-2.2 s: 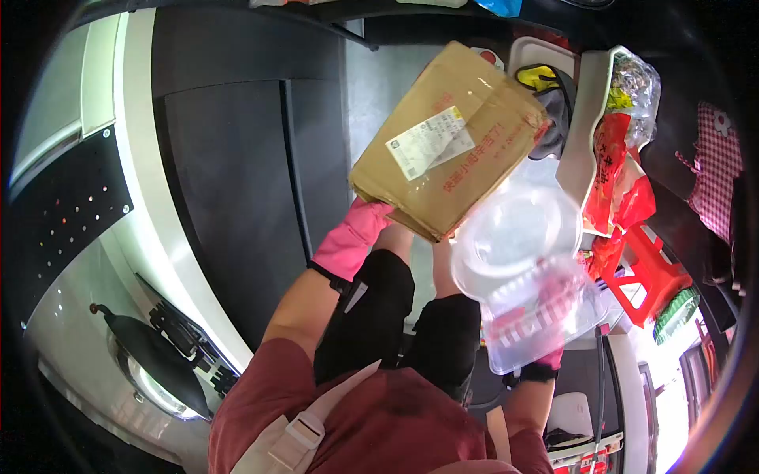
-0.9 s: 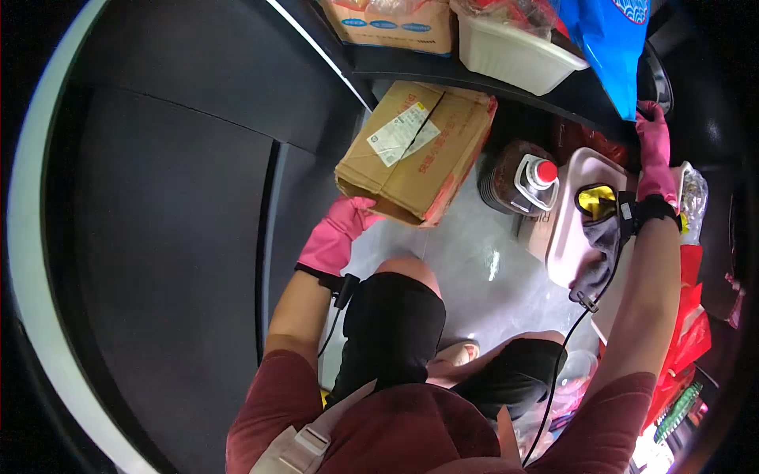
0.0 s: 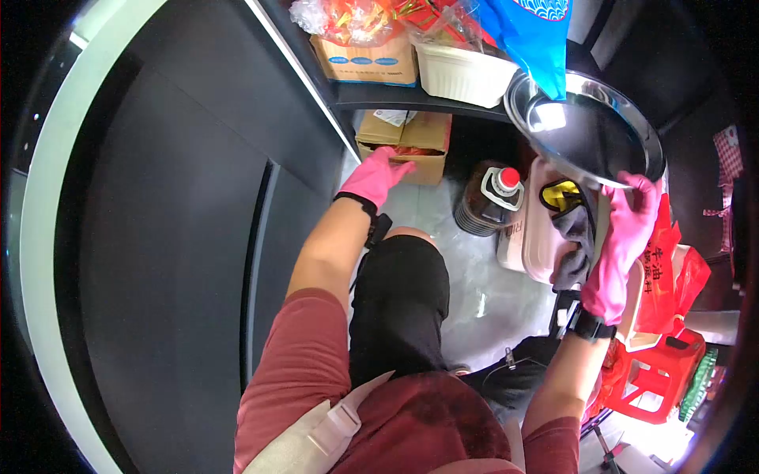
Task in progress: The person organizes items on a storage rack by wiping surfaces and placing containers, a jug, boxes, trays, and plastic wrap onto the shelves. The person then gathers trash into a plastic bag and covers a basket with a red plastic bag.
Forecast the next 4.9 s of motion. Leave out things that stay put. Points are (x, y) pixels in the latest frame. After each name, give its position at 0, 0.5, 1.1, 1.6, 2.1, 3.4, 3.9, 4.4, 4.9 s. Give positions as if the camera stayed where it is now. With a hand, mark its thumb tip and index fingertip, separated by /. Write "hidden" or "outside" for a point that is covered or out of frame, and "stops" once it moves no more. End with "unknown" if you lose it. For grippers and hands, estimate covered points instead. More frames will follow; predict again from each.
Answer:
brown cardboard box with shipping label: (406, 140) (371, 184) (350, 250) (350, 236) (367, 200) (444, 145) stops
round stainless steel tray: (585, 128) (474, 264) (397, 182) (417, 137) (422, 169) stops
white storage bin with food packets: (658, 273) (658, 273) (658, 273) (658, 273) (658, 273) (630, 252) (638, 254) (660, 229) (626, 103)
left hand: (392, 148)/(400, 149) (350, 237)/(361, 229) (330, 297)/(333, 283) (323, 292)/(328, 281) (332, 263)/(336, 250) (622, 318)/(640, 254) (625, 355)/(662, 286) (666, 370)/(698, 279) (646, 178)/(624, 99)
right hand: (612, 182)/(622, 175) (544, 318)/(562, 300) (430, 194)/(436, 183) (418, 164)/(426, 159) (440, 197)/(437, 190) (653, 337)/(651, 321) (647, 341)/(645, 319) (664, 356)/(676, 325) (664, 183)/(688, 185)

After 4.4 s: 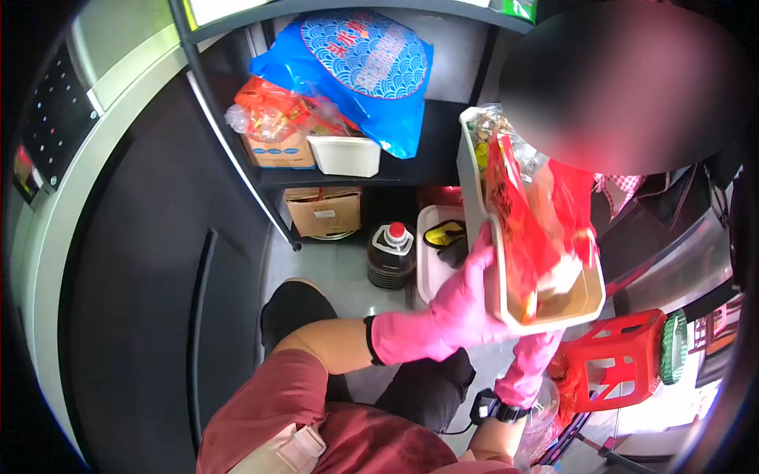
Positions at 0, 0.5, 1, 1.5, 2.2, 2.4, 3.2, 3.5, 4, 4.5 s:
white storage bin with food packets: (531, 225) (488, 137) (478, 121) (475, 121) (457, 133) (459, 138) (442, 206) (452, 212) (500, 227) (499, 187)
left hand: (531, 319)/(503, 226) (475, 185)/(447, 133) (317, 131)/(276, 107) (328, 106)/(294, 56) (478, 187)/(459, 141) (475, 189)/(458, 156) (392, 269)/(374, 226) (364, 271)/(370, 211) (421, 159)/(443, 121) (451, 93)/(451, 77)
right hand: (546, 316)/(559, 291) (500, 182)/(537, 174) (463, 136)/(480, 119) (467, 135)/(480, 113) (520, 189)/(531, 170) (512, 210)/(518, 197) (548, 194)/(522, 182) (553, 216)/(534, 202) (541, 292)/(554, 287) (502, 242)/(523, 250)

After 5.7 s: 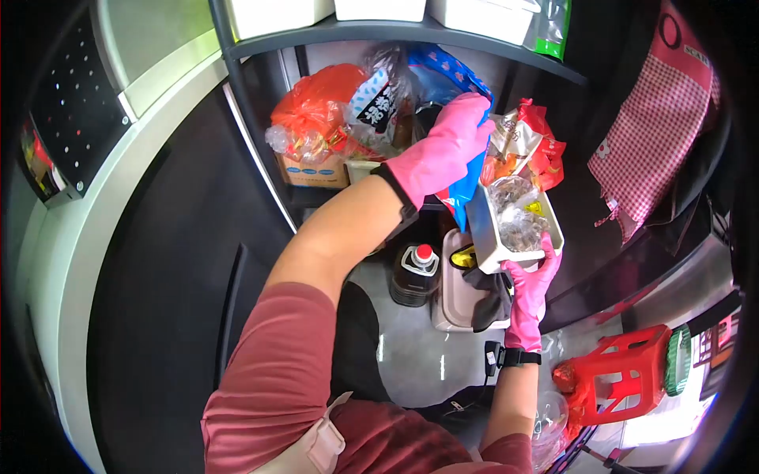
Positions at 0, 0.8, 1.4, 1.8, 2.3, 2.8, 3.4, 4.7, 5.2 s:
white storage bin with food packets: (516, 196) (491, 147) (505, 162) stops
pink basket wrapped in red plastic: hidden hidden outside outside outside outside outside (580, 411) (537, 388)
left hand: (492, 122)/(482, 96) (454, 198)/(435, 158) (459, 187)/(455, 182) (521, 325)/(546, 295) (525, 327)/(551, 306) (527, 331)/(551, 312) (527, 332)/(550, 311) (557, 390)/(554, 354) (507, 386)/(514, 371)
right hand: (502, 259)/(547, 233) (484, 184)/(513, 157) (542, 392)/(548, 388) (464, 464)/(460, 466) outside outside outside (608, 413)/(608, 412) (569, 403)/(567, 396)

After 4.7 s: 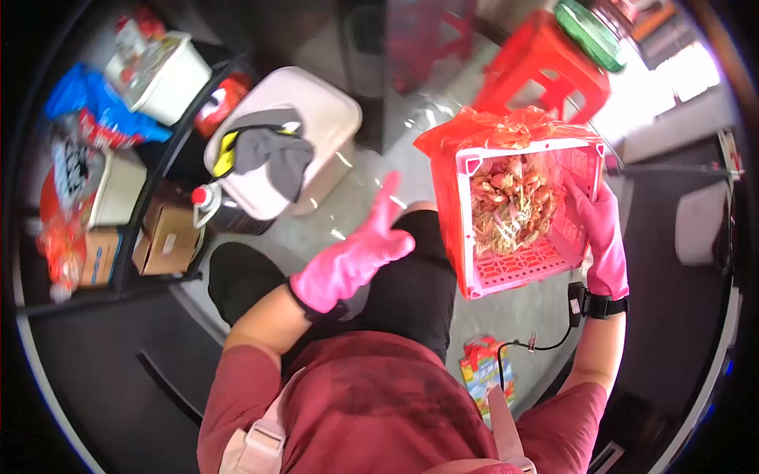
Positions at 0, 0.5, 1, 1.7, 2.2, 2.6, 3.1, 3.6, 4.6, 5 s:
brown cardboard box with shipping label: (167, 238) (167, 238) (167, 238) (167, 238) (167, 238) (167, 238) (167, 238) (163, 261) (183, 209) (181, 204)
pink basket wrapped in red plastic: (517, 207) (373, 263) (209, 324) (167, 360) (186, 289) (182, 294) (203, 319) (190, 330) (220, 318) (224, 315)
oil jug with red cap: (225, 209) (225, 209) (234, 212) (245, 216) (259, 211) (268, 208) stops
left hand: (409, 242)/(387, 170) (322, 298)/(336, 253) (179, 373)/(186, 343) (140, 402)/(144, 375) (144, 302)/(157, 286) (154, 313)/(161, 295) (189, 337)/(195, 323) (180, 344)/(188, 330) (212, 337)/(215, 329) (208, 324)/(209, 316)
right hand: (570, 178)/(570, 173) (459, 241)/(452, 224) (291, 296)/(282, 291) (220, 264)/(221, 263) (250, 271)/(243, 270) (221, 268)/(214, 270) (152, 229)/(157, 221) (151, 240)/(162, 236) (176, 189)/(179, 182) (175, 213)/(172, 200)

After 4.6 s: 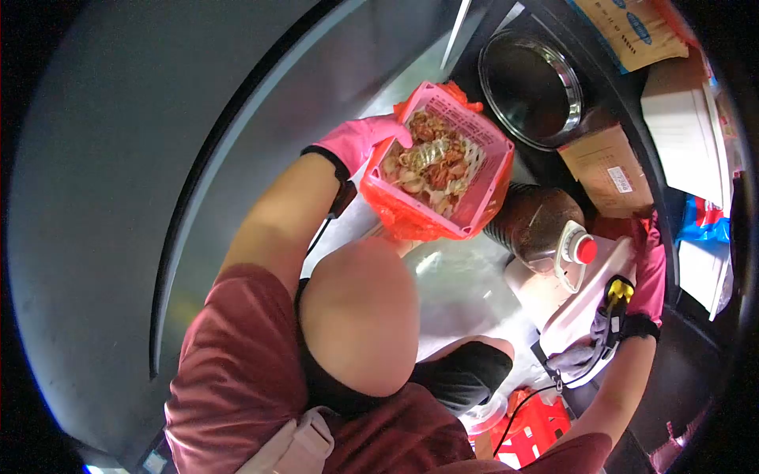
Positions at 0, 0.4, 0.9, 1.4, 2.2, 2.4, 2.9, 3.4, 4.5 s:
pink basket wrapped in red plastic: (438, 161) (439, 162) (445, 154) (449, 148) (525, 131) (525, 108) (542, 91) (550, 87) (556, 90)
left hand: (408, 143)/(410, 130) (427, 132)/(431, 119) (424, 114)/(437, 99) (415, 112)/(432, 87) (499, 104)/(483, 50) (470, 67)/(411, 27) (515, 70)/(510, 68) (542, 62)/(521, 58) (563, 76)/(553, 69)
right hand: (642, 218)/(641, 212) (630, 225)/(639, 211) (631, 217)/(642, 202) (488, 273)/(495, 246) (500, 199)/(510, 189) (516, 172)/(518, 163) (534, 138)/(540, 131) (484, 211)/(505, 196) (520, 211)/(526, 199)

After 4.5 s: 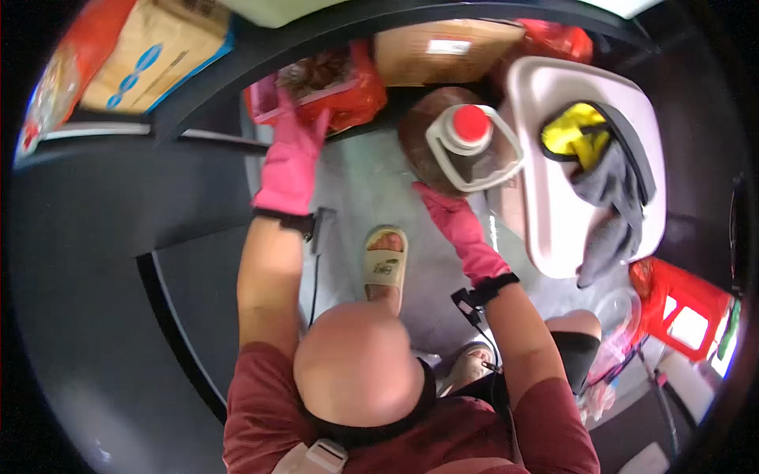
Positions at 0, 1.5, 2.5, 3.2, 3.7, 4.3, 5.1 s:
red plastic bag: (643, 280) (656, 291) (642, 302) (688, 377) (607, 367) (348, 239) (303, 109)
left hand: (288, 90)/(293, 83) (654, 250)/(687, 209) (656, 290)/(686, 243) (663, 336)/(709, 288) (548, 443)/(555, 409) (330, 281)/(343, 230) (272, 25)/(254, 4)
right hand: (426, 200)/(418, 185) (654, 283)/(667, 277) (639, 322)/(654, 306) (682, 390)/(695, 380) (639, 412)/(659, 370) (332, 192)/(329, 161) (301, 146)/(319, 83)

